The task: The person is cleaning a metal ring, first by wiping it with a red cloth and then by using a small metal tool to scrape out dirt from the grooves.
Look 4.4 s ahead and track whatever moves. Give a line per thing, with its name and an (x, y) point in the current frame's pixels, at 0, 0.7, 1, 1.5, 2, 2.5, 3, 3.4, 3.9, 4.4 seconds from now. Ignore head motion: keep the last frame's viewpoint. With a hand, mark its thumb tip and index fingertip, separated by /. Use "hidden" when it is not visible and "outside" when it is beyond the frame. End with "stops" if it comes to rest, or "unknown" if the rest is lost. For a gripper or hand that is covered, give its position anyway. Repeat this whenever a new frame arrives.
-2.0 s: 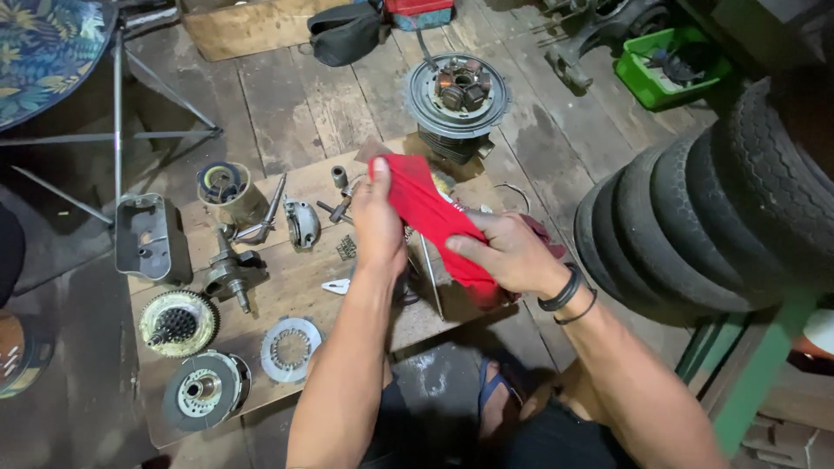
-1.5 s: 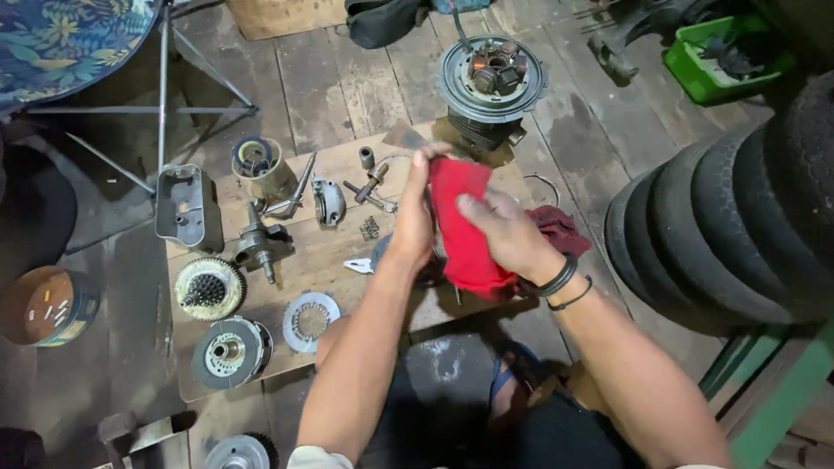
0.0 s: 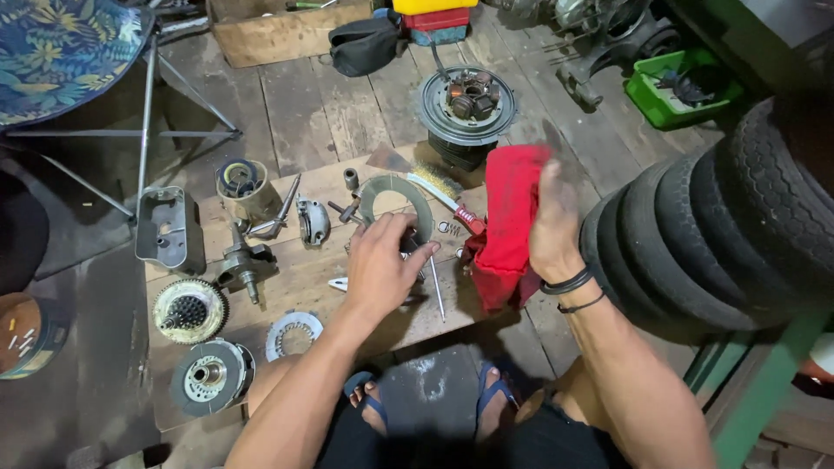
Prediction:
red cloth: (508, 221) (487, 205) (458, 226) (470, 218) (469, 240) (472, 246) (461, 240) (462, 235) (475, 230) (494, 214)
gray grooved metal clutch ring: (395, 212) (397, 204) (407, 208) (416, 209) (424, 230) (431, 209) (423, 223) (432, 214) (433, 214) (416, 218)
left hand: (435, 251)/(418, 228) (434, 245)/(419, 218) (434, 254)/(430, 227) (446, 254)/(438, 232) (450, 279)/(445, 255) (414, 225)/(383, 202) (403, 207)/(410, 200) (412, 207)/(418, 201) (418, 209)/(424, 206) (388, 201)/(397, 195)
right hand: (543, 174)/(515, 188) (495, 196)/(496, 181) (438, 234)/(441, 210) (460, 220)/(459, 218) (456, 225)/(450, 217) (457, 235)/(454, 224) (442, 242)/(458, 201) (452, 220)/(471, 168) (474, 216)/(484, 249) (500, 208)/(497, 239)

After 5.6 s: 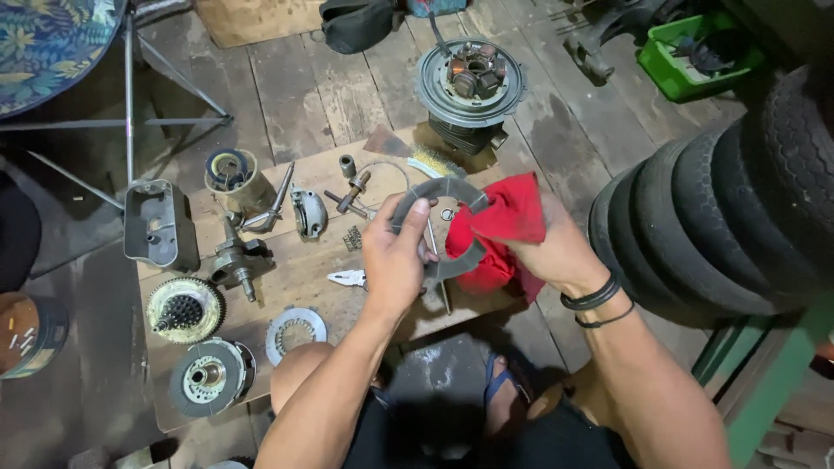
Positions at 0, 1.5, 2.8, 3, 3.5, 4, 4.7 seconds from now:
red cloth: (499, 228) (531, 209) (532, 200) (532, 200) (461, 253) (463, 240) (468, 254)
gray grooved metal clutch ring: (440, 228) (440, 222) (411, 227) (421, 227) (435, 240) (453, 257) (447, 253)
left hand: (422, 203)/(431, 197) (418, 194)/(427, 187) (391, 201)/(400, 195) (403, 200)/(412, 195) (435, 213)/(441, 210) (443, 226)/(455, 229) (443, 219)/(453, 216)
right hand: (476, 221)/(484, 212) (523, 162)/(530, 179) (540, 186)/(542, 179) (507, 195)/(505, 186) (458, 245)/(456, 221) (475, 214)/(493, 238) (478, 241)/(476, 225)

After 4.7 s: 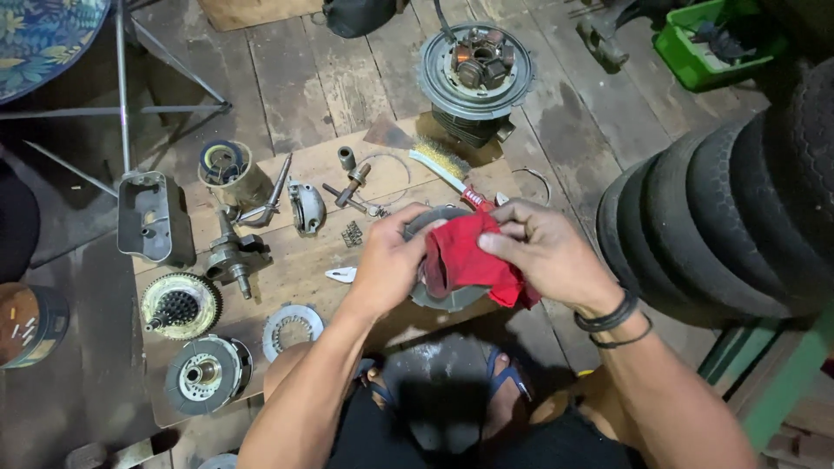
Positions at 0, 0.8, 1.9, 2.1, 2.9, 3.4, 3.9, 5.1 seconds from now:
red cloth: (469, 258) (474, 250) (573, 195) (510, 219) (493, 227) (507, 231) (493, 230) (505, 232)
gray grooved metal clutch ring: (447, 258) (448, 257) (449, 276) (444, 273) (449, 273) (438, 200) (442, 211) (448, 221)
left hand: (444, 222)/(454, 219) (433, 232)/(447, 223) (445, 241)/(456, 235) (445, 241)/(448, 243) (434, 216)/(442, 224) (396, 197)/(427, 210) (406, 205)/(428, 228) (419, 206)/(437, 239)
right hand: (480, 245)/(479, 228) (490, 232)/(497, 209) (558, 182)/(577, 181) (521, 201)/(536, 199) (499, 224)/(500, 218) (498, 222)/(492, 214) (466, 226)/(478, 223) (481, 212)/(490, 200)

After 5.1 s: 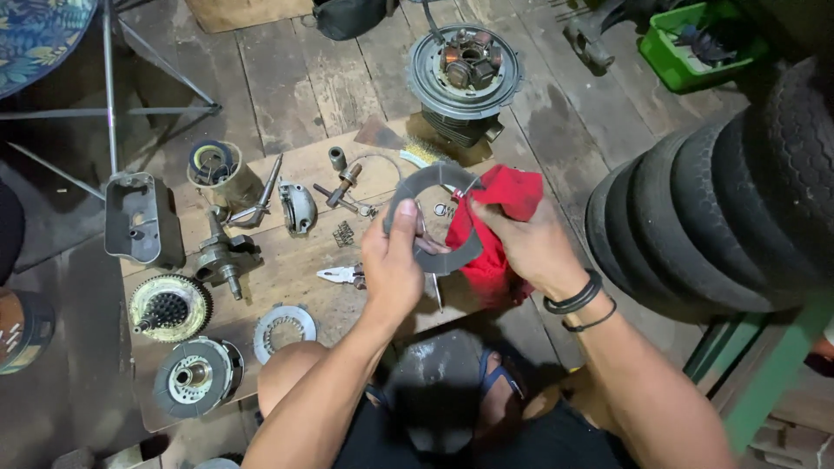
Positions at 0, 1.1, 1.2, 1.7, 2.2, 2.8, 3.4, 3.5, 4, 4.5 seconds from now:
red cloth: (493, 228) (494, 227) (510, 212) (503, 226) (504, 228) (510, 237) (532, 209) (522, 205) (518, 208) (496, 235)
gray grooved metal clutch ring: (437, 218) (436, 221) (428, 221) (449, 233) (442, 225) (449, 228) (436, 232) (438, 233) (440, 239) (446, 251)
left hand: (408, 203)/(426, 236) (417, 202)/(424, 236) (394, 199)/(407, 232) (429, 215)/(437, 248) (418, 203)/(429, 236) (421, 199)/(433, 227) (399, 208)/(410, 242) (409, 206)/(418, 241) (411, 208)/(416, 239) (432, 219)/(431, 252)
right hand: (469, 209)/(478, 197) (485, 201)/(485, 196) (517, 181)/(512, 173) (479, 204)/(487, 205) (457, 233)/(474, 223) (476, 197)/(499, 212) (546, 189)/(537, 193) (532, 211)/(516, 187) (504, 239)/(495, 220) (483, 217)/(479, 215)

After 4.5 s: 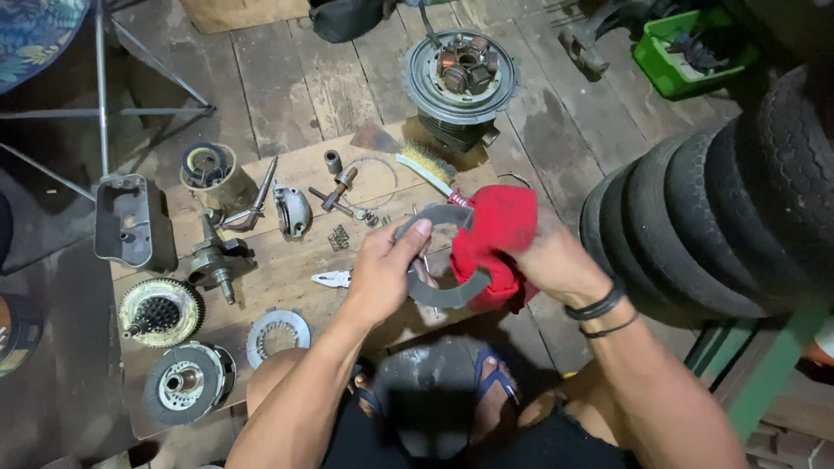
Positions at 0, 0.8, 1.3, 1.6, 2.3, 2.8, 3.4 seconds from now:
red cloth: (493, 240) (498, 232) (497, 235) (495, 238) (479, 227) (473, 197) (465, 211)
gray grooved metal clutch ring: (443, 255) (452, 262) (456, 257) (449, 262) (424, 191) (425, 192) (420, 197)
left hand: (429, 223)/(428, 257) (443, 226)/(446, 257) (443, 218)/(438, 246) (453, 212)/(443, 248) (374, 185)/(401, 188) (393, 178)/(410, 184) (387, 182)/(406, 187)
right hand: (480, 221)/(476, 219) (482, 229)/(481, 228) (492, 232)/(486, 238) (484, 240)/(480, 227) (473, 200)/(469, 191) (463, 214)/(461, 200) (448, 174)/(453, 179)

